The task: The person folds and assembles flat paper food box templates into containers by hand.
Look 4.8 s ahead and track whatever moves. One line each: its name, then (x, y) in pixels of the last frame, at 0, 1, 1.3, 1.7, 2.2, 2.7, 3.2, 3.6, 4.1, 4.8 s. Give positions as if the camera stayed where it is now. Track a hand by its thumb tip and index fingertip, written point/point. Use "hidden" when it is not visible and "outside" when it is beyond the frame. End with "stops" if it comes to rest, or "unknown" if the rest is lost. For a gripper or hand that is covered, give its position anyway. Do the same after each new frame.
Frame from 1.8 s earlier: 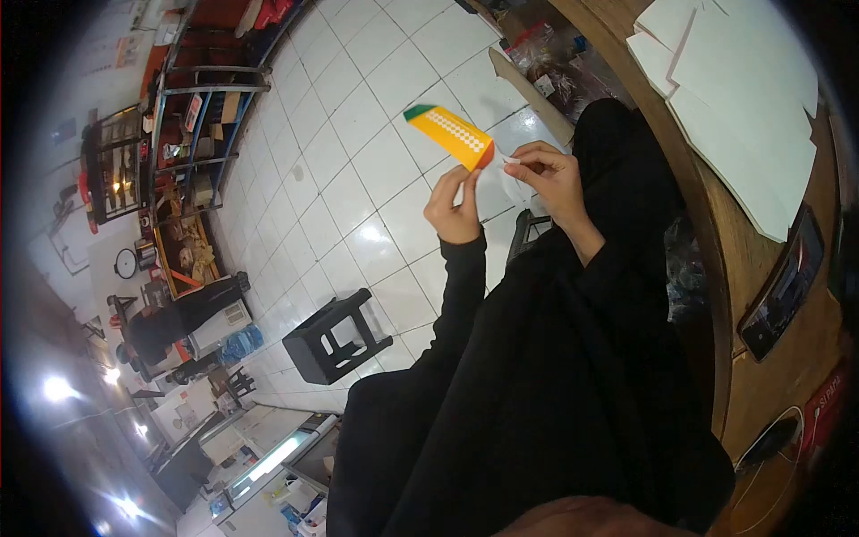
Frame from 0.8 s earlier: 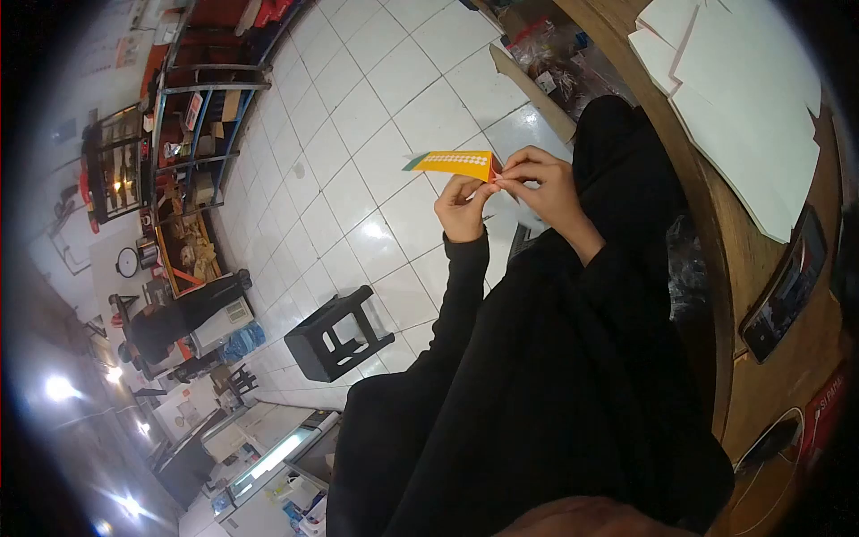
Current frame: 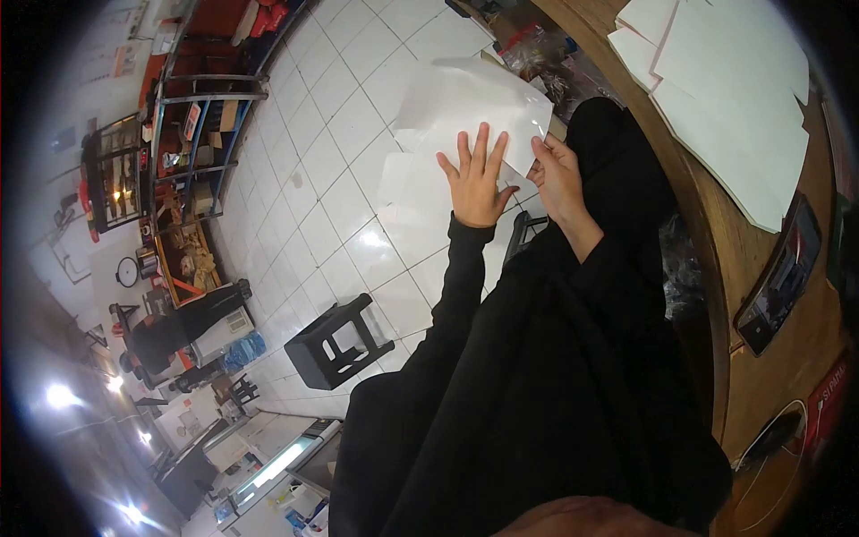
orange, yellow and green paper food box: (463, 137) (456, 172) (456, 153) (446, 164) (441, 143) (559, 118) (513, 192) (505, 188) (519, 135) (475, 138)
left hand: (510, 190)/(502, 135) (478, 176)/(477, 173) (487, 180)/(480, 172) (489, 184)/(467, 165) (481, 153)/(465, 145) (582, 212)/(577, 206) (598, 219)/(592, 208) (602, 226)/(595, 209) (566, 213)/(561, 183) (517, 197)/(505, 174)
right hand: (536, 140)/(520, 130) (504, 170)/(499, 160) (500, 171)/(504, 163) (494, 185)/(491, 178) (516, 195)/(512, 176) (621, 185)/(623, 179) (620, 223)/(622, 214) (614, 223)/(619, 214) (576, 208)/(572, 187) (537, 125)/(538, 111)

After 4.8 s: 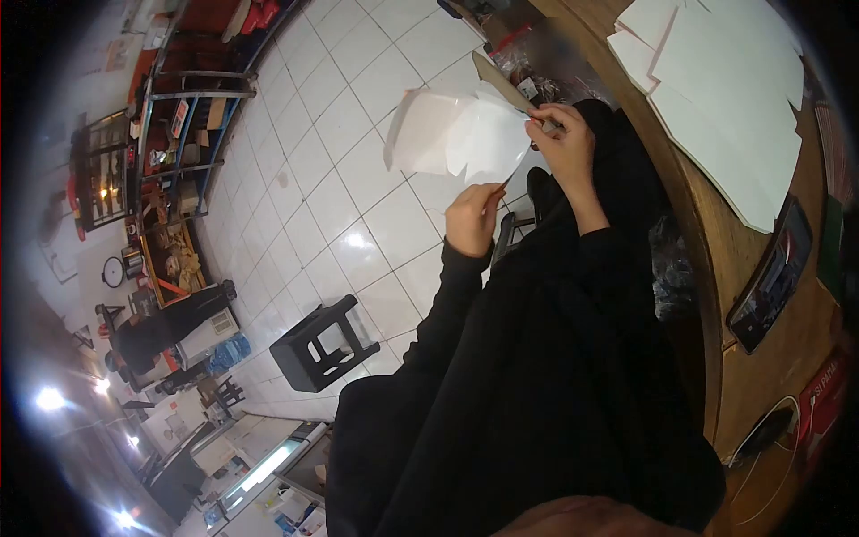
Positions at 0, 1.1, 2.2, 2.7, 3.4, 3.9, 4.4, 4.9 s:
orange, yellow and green paper food box: (467, 137) (468, 131) (458, 153) (456, 131) (445, 168) (443, 162) (447, 180) (456, 179)
left hand: (508, 197)/(496, 173) (473, 153)/(464, 153) (489, 165)/(481, 165) (415, 166)/(416, 163) (485, 161)/(460, 152) (484, 157)/(455, 146) (496, 161)/(478, 148) (492, 163)/(478, 147)
right hand: (530, 125)/(531, 111) (516, 160)/(512, 147) (502, 164)/(501, 156) (505, 156)/(504, 112) (515, 148)/(508, 132) (520, 155)/(516, 142) (515, 158)/(518, 152) (505, 174)/(499, 154)

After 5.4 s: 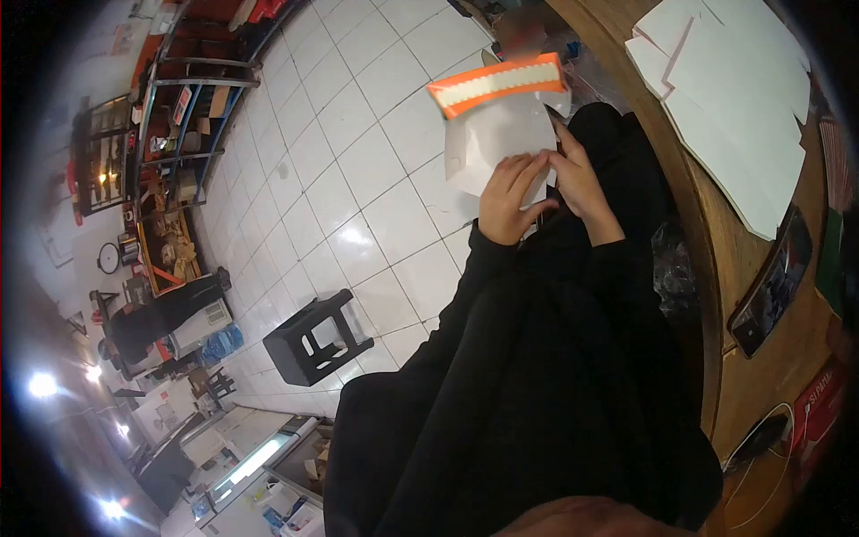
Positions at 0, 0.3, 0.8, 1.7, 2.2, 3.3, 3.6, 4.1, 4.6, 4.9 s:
orange, yellow and green paper food box: (499, 132) (514, 184) (539, 195) (526, 159) (546, 247) (553, 187) (607, 230) hidden hidden hidden
left hand: (543, 193)/(541, 164) (535, 178)/(532, 171) (579, 206)/(577, 200) (565, 207)/(563, 196) (475, 213)/(478, 153) (494, 175)/(491, 158) (534, 204)/(556, 171) (538, 195)/(567, 164) (556, 192)/(575, 180) (569, 200)/(584, 190)
right hand: (544, 150)/(543, 109) (572, 161)/(564, 141) (615, 208)/(617, 195) (581, 232)/(581, 200) (590, 194)/(564, 130) (592, 191)/(571, 179) (625, 345)/(604, 253) unknown

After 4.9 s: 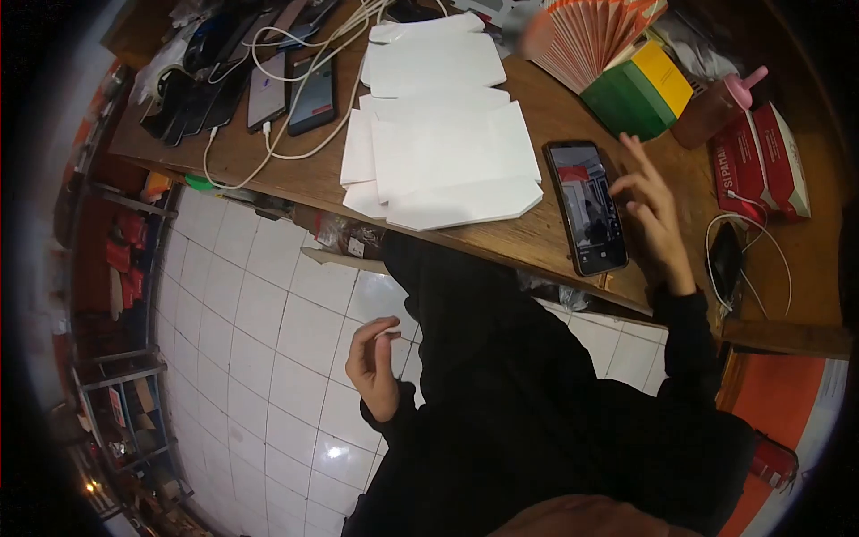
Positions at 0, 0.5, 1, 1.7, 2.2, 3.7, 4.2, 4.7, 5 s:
orange, yellow and green paper food box: (446, 128) (446, 128) (444, 128) (410, 200) (341, 293) (373, 312) (329, 343) (329, 329) (323, 330)
left hand: (385, 335)/(389, 321) (456, 216)/(458, 190) (465, 214)/(462, 197) (426, 330)/(436, 333) (422, 346)/(413, 342) (414, 340)/(401, 326) (352, 360)/(346, 355) (339, 352)/(333, 360) (331, 354)/(329, 360)
right hand: (629, 204)/(615, 181) (647, 181)/(622, 158) (648, 188)/(615, 180) (547, 338)/(498, 284) (404, 316)/(404, 308) (419, 340)/(402, 326) (352, 346)/(331, 312) (362, 332)/(356, 331) (361, 338)/(354, 333)

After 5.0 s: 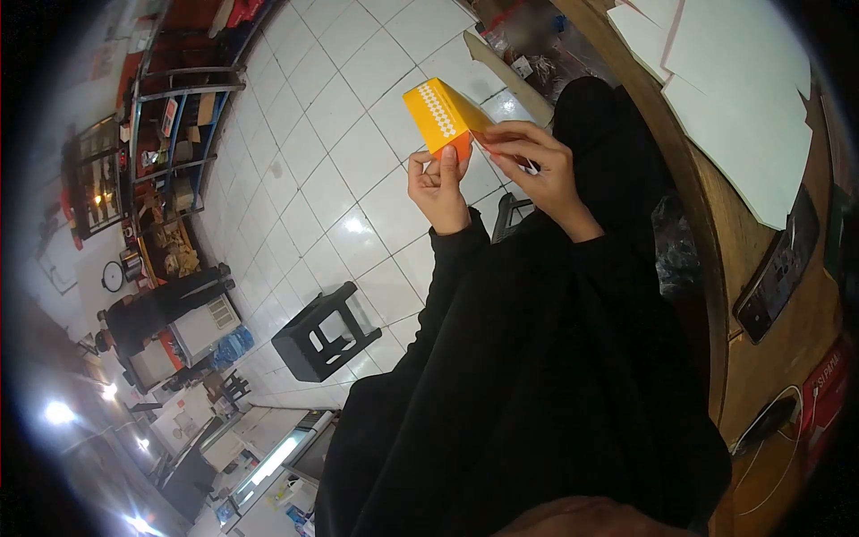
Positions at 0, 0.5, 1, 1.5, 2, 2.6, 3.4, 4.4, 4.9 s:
orange, yellow and green paper food box: (452, 118) (456, 132) (457, 151) (466, 121) (462, 137) (469, 123) (494, 155) (544, 104) (505, 146)
left hand: (447, 150)/(437, 155) (478, 151)/(476, 147) (485, 163)/(469, 143) (458, 155)/(461, 149) (514, 183)/(506, 129) (470, 162)/(463, 167) (525, 184)/(509, 162) (578, 197)/(576, 190) (585, 196)/(582, 193)
right hand: (497, 158)/(495, 148) (500, 150)/(501, 141) (493, 162)/(494, 154) (484, 169)/(476, 156) (513, 133)/(507, 108) (508, 142)/(514, 137) (529, 174)/(527, 164) (601, 149)/(600, 140) (622, 199)/(622, 189)

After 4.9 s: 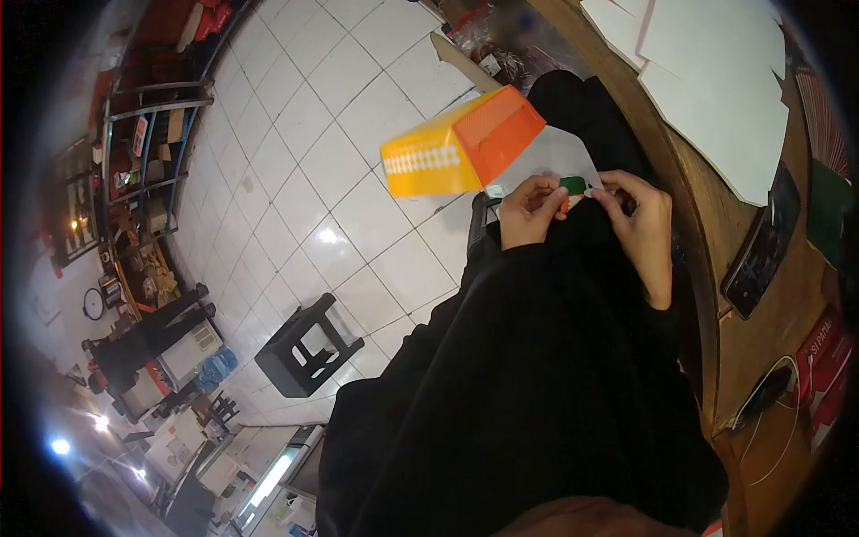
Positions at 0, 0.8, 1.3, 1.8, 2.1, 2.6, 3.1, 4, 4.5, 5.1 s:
orange, yellow and green paper food box: (481, 145) (504, 123) (427, 148) (436, 144) (435, 143) (435, 143) (425, 148) (429, 125) (428, 152) (428, 152)
left hand: (563, 190)/(560, 187) (549, 200)/(543, 178) (430, 179)/(426, 166) (423, 158)/(416, 155) (420, 161)/(414, 155) (429, 160)/(423, 156) (425, 165)/(416, 159) (430, 149)/(423, 149) (446, 156)/(440, 159) (451, 163)/(444, 159)
right hand: (602, 190)/(601, 180) (557, 203)/(556, 181) (448, 201)/(450, 116) (474, 162)/(463, 151) (471, 160)/(463, 151) (479, 153)/(472, 146) (474, 157)/(469, 153) stops

